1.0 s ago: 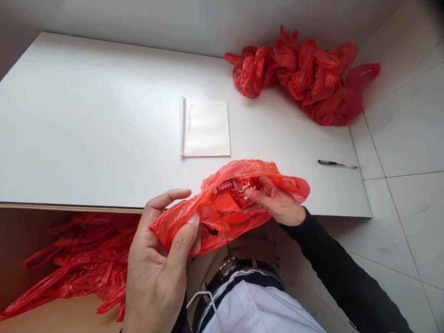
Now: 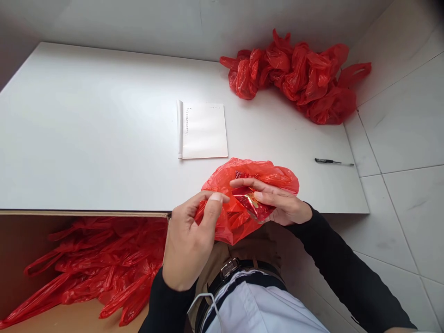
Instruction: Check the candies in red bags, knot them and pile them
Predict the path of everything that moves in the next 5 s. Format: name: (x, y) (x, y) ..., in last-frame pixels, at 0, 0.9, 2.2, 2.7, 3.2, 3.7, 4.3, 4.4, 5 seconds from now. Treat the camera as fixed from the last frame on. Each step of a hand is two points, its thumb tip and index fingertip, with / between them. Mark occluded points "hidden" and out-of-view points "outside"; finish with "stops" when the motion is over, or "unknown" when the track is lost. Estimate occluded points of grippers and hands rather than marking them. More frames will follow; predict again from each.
shiny red and gold candy: (251, 203) (258, 200) (257, 196) (229, 185) hidden hidden hidden hidden hidden
orange-red candy with yellow lettering: hidden hidden hidden hidden hidden (241, 193) (247, 201) (246, 198) (246, 196)
left hand: (220, 196)/(228, 203) (237, 200)/(241, 216) (239, 203)/(242, 218) (216, 211)/(216, 199) (217, 215)/(219, 196) (218, 211)/(226, 201) (237, 205)/(237, 214) (235, 203)/(235, 212) (231, 205)/(228, 195)
right hand: (254, 194)/(232, 185) (253, 192)/(238, 192) (257, 174)/(244, 187) (244, 189)/(236, 174) (248, 202)/(242, 195) (246, 197)/(248, 188) (253, 203)/(256, 199) (259, 195)/(255, 186) (256, 189)/(250, 184)

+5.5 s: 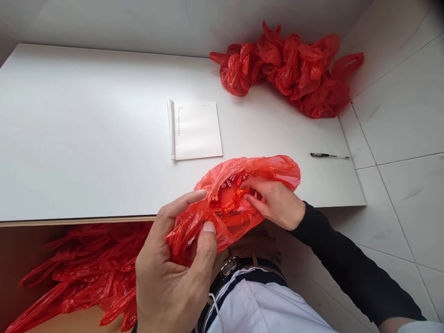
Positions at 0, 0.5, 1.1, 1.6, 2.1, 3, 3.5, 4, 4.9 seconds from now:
red plastic bag of candies: (230, 202) (228, 201) (233, 197) (234, 195) (235, 197) (238, 192) (240, 193) (255, 188) (218, 209)
shiny red and gold candy: hidden hidden hidden hidden hidden (216, 191) (215, 194) (216, 204) hidden
orange-red candy with yellow lettering: (230, 206) (237, 205) (243, 204) (243, 202) (243, 202) (245, 201) (244, 203) (242, 205) hidden
left hand: (212, 220)/(204, 198) (209, 221)/(202, 197) (219, 222)/(213, 196) (223, 228)/(224, 204) (221, 223)/(223, 206) (208, 218)/(175, 181) (200, 217)/(184, 189) (124, 169)/(179, 205) (235, 157)/(237, 172)
right hand: (250, 195)/(241, 190) (238, 199)/(230, 192) (261, 185)/(257, 179) (258, 186)/(262, 182) (255, 182)/(259, 190) (295, 167)/(316, 124) (309, 160)/(307, 142) (369, 153)/(370, 129) (252, 192)/(247, 191)

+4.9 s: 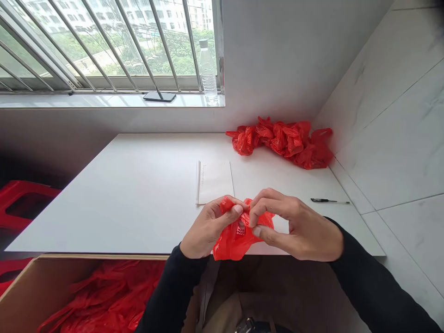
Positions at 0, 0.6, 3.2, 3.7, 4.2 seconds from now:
red plastic bag of candies: (243, 142) (243, 142) (243, 142) (243, 142) (248, 183)
left hand: (245, 205)/(247, 212) (217, 223)/(232, 207) unknown
right hand: (255, 224)/(252, 223) (239, 204)/(237, 206) (264, 222)/(264, 219) (240, 152)/(245, 151) (269, 201)/(268, 202)

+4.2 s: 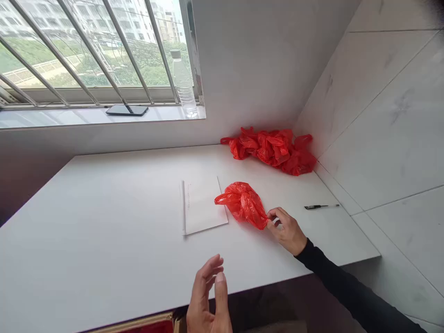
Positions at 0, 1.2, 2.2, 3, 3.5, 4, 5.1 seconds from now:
red plastic bag of candies: (244, 203) (260, 248) (261, 266) (259, 285) (259, 287) (259, 284) (262, 288)
red candy with round white emblem: hidden hidden hidden (275, 275) (271, 268) (269, 263) (265, 262)
left hand: (216, 277)/(214, 262) (219, 247)/(221, 242) (251, 275)/(242, 266) (224, 294)/(198, 269) (233, 304)/(230, 288) (239, 295)/(228, 261) (237, 289)/(226, 258)
right hand: (269, 221)/(268, 222) (291, 221)/(290, 226) (275, 297)/(267, 292) (293, 238)/(295, 237) (279, 264)/(273, 264) (277, 254)/(272, 253) (271, 260)/(271, 253)

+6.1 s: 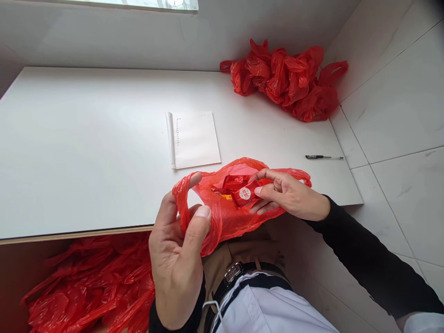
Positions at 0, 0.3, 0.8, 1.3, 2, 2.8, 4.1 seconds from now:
red candy with round white emblem: (245, 194) (228, 182) (229, 186) (230, 188) (242, 187) (246, 183) hidden
right hand: (252, 188)/(252, 185) (245, 196)/(236, 187) (224, 182)/(232, 184) (234, 189)/(239, 182) (239, 182)/(231, 171) (240, 179)/(234, 182) (244, 186)/(248, 185)

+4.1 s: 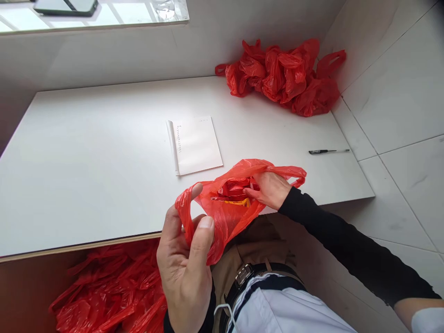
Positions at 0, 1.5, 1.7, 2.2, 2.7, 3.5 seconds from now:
red plastic bag of candies: (232, 203) (242, 209) stops
left hand: (209, 217)/(198, 190) (217, 220)/(205, 192) (216, 220)/(204, 193) (222, 218)/(210, 191) (223, 216)/(205, 191) (219, 227)/(198, 201)
right hand: (248, 187)/(252, 186) (274, 202)/(266, 197) (273, 199)/(262, 194) (267, 196)/(259, 181) (265, 193)/(262, 179) (246, 206)/(244, 198)

